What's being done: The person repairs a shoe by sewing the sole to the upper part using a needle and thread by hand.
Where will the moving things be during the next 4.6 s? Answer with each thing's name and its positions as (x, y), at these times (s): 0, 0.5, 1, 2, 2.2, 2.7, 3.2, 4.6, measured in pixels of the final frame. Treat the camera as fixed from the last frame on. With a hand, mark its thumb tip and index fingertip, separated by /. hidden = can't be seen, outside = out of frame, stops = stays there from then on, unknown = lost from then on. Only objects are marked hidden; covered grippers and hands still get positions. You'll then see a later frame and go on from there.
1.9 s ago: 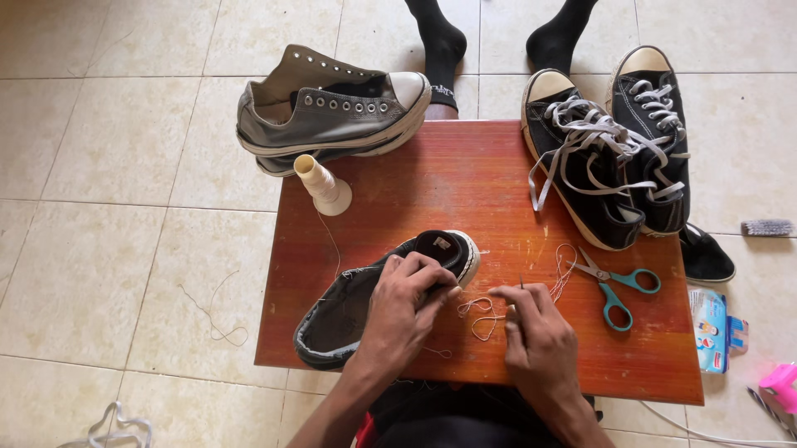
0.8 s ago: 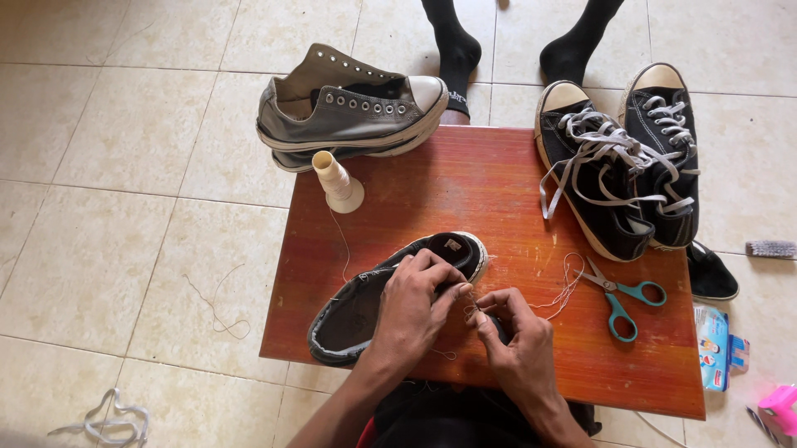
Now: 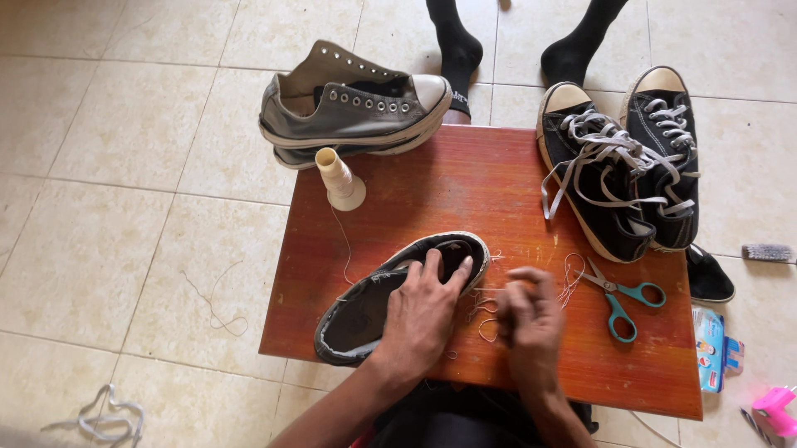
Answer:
black laceless canvas shoe: (391, 292) (392, 289) (407, 289) (407, 289) (406, 291) (400, 291) (405, 294) (408, 297)
black-handled stitching awl: (523, 302) (553, 345) (534, 316) (569, 327) (566, 319) (560, 311) (563, 327) (507, 333)
left hand: (442, 291)/(469, 258) (476, 295)/(468, 257) (417, 301)/(403, 302) (402, 289)/(395, 304) (400, 292)/(395, 303) (417, 286)/(387, 312) (426, 296)/(400, 315) (410, 296)/(391, 315)
right hand: (512, 289)/(511, 280) (518, 356)/(531, 310) (496, 309)/(497, 304) (555, 288)/(549, 300) (556, 285)/(548, 288) (553, 275)/(546, 270) (549, 303)/(554, 298) (467, 323)/(478, 306)

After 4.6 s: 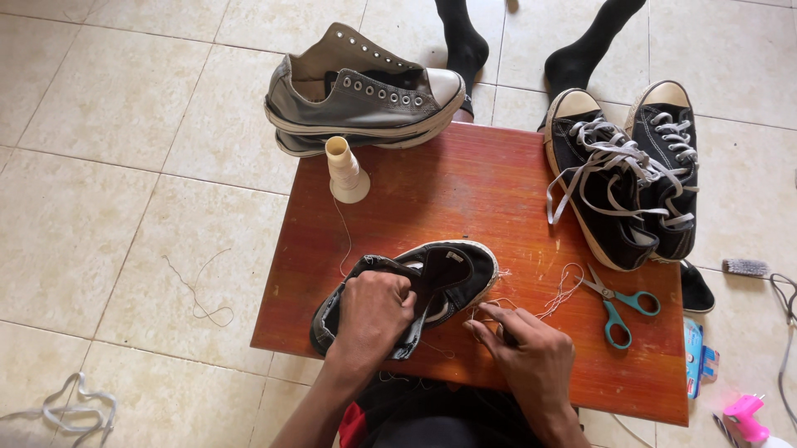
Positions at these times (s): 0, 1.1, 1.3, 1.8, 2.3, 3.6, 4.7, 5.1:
black-handled stitching awl: (509, 335) (595, 346) (649, 359) (691, 331) (597, 366) (551, 378) (526, 313) (554, 326)
white sewing thread: (488, 311) (517, 316) (527, 319) (566, 352) (510, 321) (495, 341) (494, 305) (499, 309)
left hand: (411, 293)/(392, 312) (423, 293)/(398, 310) (403, 273)/(382, 289) (533, 375)/(520, 367) (512, 368)/(502, 367) (504, 371)/(488, 372) (408, 299)/(400, 288) (428, 297)/(419, 293)
right hand: (470, 324)/(482, 307) (566, 340)/(570, 346) (625, 339)/(631, 354) (705, 287)/(686, 302) (556, 343)/(544, 304) (502, 389)/(490, 338) (494, 314)/(494, 303) (522, 312)/(529, 321)

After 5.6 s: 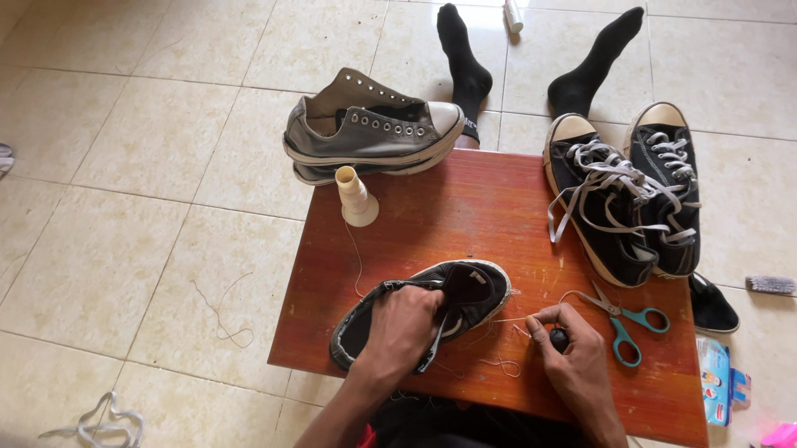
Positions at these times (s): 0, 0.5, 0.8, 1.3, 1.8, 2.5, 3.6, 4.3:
black-handled stitching awl: (559, 337) (560, 336) (559, 338) (548, 334) (550, 334) (551, 335) (531, 371) (558, 381)
white sewing thread: (506, 324) (506, 322) (508, 322) (507, 315) (507, 313) (506, 316) (492, 341) (480, 367)
left hand: (428, 313)/(428, 320) (426, 316)/(433, 313) (441, 317)/(430, 322) (376, 312)/(359, 338) (335, 309)/(325, 336) (421, 313)/(415, 317) (434, 317)/(414, 334) (421, 314)/(401, 327)
right hand: (529, 322)/(533, 331) (530, 322)/(535, 332) (529, 322)/(537, 338) (528, 322)/(539, 334) (529, 320)/(540, 331) (528, 321)/(537, 333) (501, 361)/(511, 368) (518, 374)/(520, 356)

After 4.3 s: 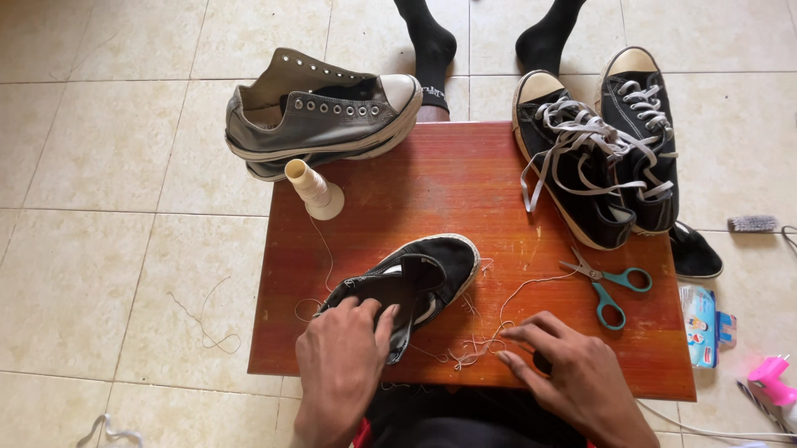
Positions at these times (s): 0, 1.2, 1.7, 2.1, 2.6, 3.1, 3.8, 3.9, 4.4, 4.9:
black laceless canvas shoe: (396, 294) (394, 297) (395, 298) (393, 299) (390, 301) (380, 303) (368, 308) (367, 307) (382, 316) (401, 308)
black-handled stitching awl: (542, 360) (512, 326) (502, 326) (500, 323) (498, 319) (482, 309) (487, 318) (488, 319) (492, 326) (493, 341)
left hand: (395, 308)/(376, 324) (427, 290)/(415, 308) (416, 294)/(427, 289) (419, 296)/(427, 290) (429, 315)/(427, 294) (426, 320)/(430, 299) (420, 324)/(425, 311) (418, 326)/(425, 311) (376, 315)/(388, 296) (399, 326)/(399, 313)
right hand: (501, 358)/(501, 339) (490, 323)/(486, 294) (479, 320)/(476, 302) (478, 317)/(472, 300) (478, 311)/(471, 299) (467, 302)/(480, 300) (453, 303)/(457, 292) (449, 300)/(458, 293) (475, 321)/(480, 314) (476, 333)/(485, 336)

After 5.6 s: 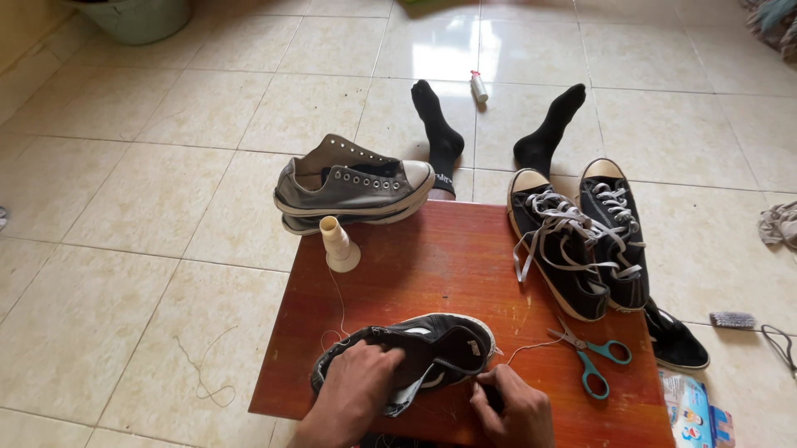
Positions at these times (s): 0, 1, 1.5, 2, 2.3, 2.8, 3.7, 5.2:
black-handled stitching awl: (493, 397) (492, 398) (486, 400) (487, 396) (485, 393) (491, 392) (542, 385) (538, 414)
white sewing thread: (523, 348) (523, 348) (523, 348) (523, 348) (523, 348) (523, 348) (492, 385) (487, 388)
left hand: (386, 372)/(391, 372) (417, 375)/(424, 378) (453, 381)/(458, 381) (448, 386)/(454, 371) (421, 378)/(424, 381) (418, 376)/(426, 356) (419, 364)/(443, 363) (422, 361)/(420, 370)
right hand: (479, 385)/(485, 389) (477, 387)/(483, 388) (473, 391)/(480, 397) (471, 389)/(480, 393) (472, 388)/(484, 390) (472, 385)/(481, 359) (501, 382)/(547, 389) (513, 385)/(516, 403)

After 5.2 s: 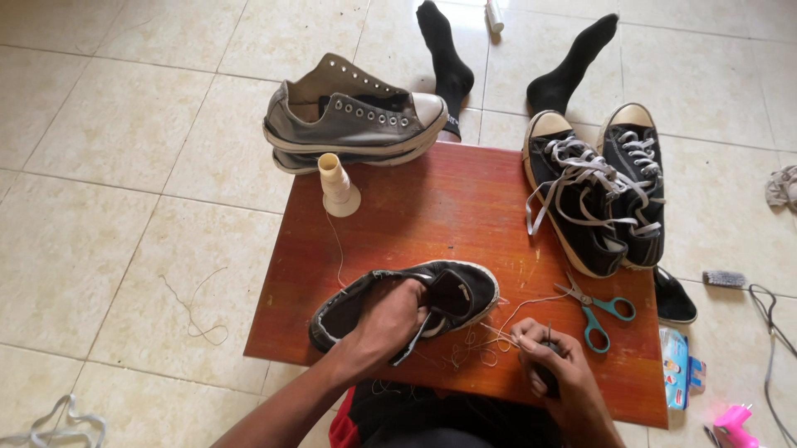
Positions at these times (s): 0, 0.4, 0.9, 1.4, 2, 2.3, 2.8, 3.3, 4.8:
black-handled stitching awl: (547, 371) (539, 368) (540, 367) (526, 369) (528, 356) (517, 354) (520, 365) (625, 360) (608, 379)
white sewing thread: (491, 341) (492, 342) (493, 339) (482, 346) (479, 345) (475, 344) (474, 348) (527, 332) (521, 369)
left hand: (427, 313)/(425, 322) (429, 316)/(424, 323) (425, 314)/(424, 317) (425, 311)/(419, 319) (420, 310)/(415, 319) (411, 304)/(410, 312) (418, 311)/(417, 319) (483, 329)/(475, 342) (508, 386)/(497, 385)
right hand: (524, 341)/(524, 359) (523, 334)/(509, 334) (533, 344)/(520, 331) (494, 356)/(501, 344) (494, 348)/(490, 362) (469, 367)/(477, 347) (484, 352)/(492, 361) (588, 335)/(585, 346) (592, 366)/(586, 373)

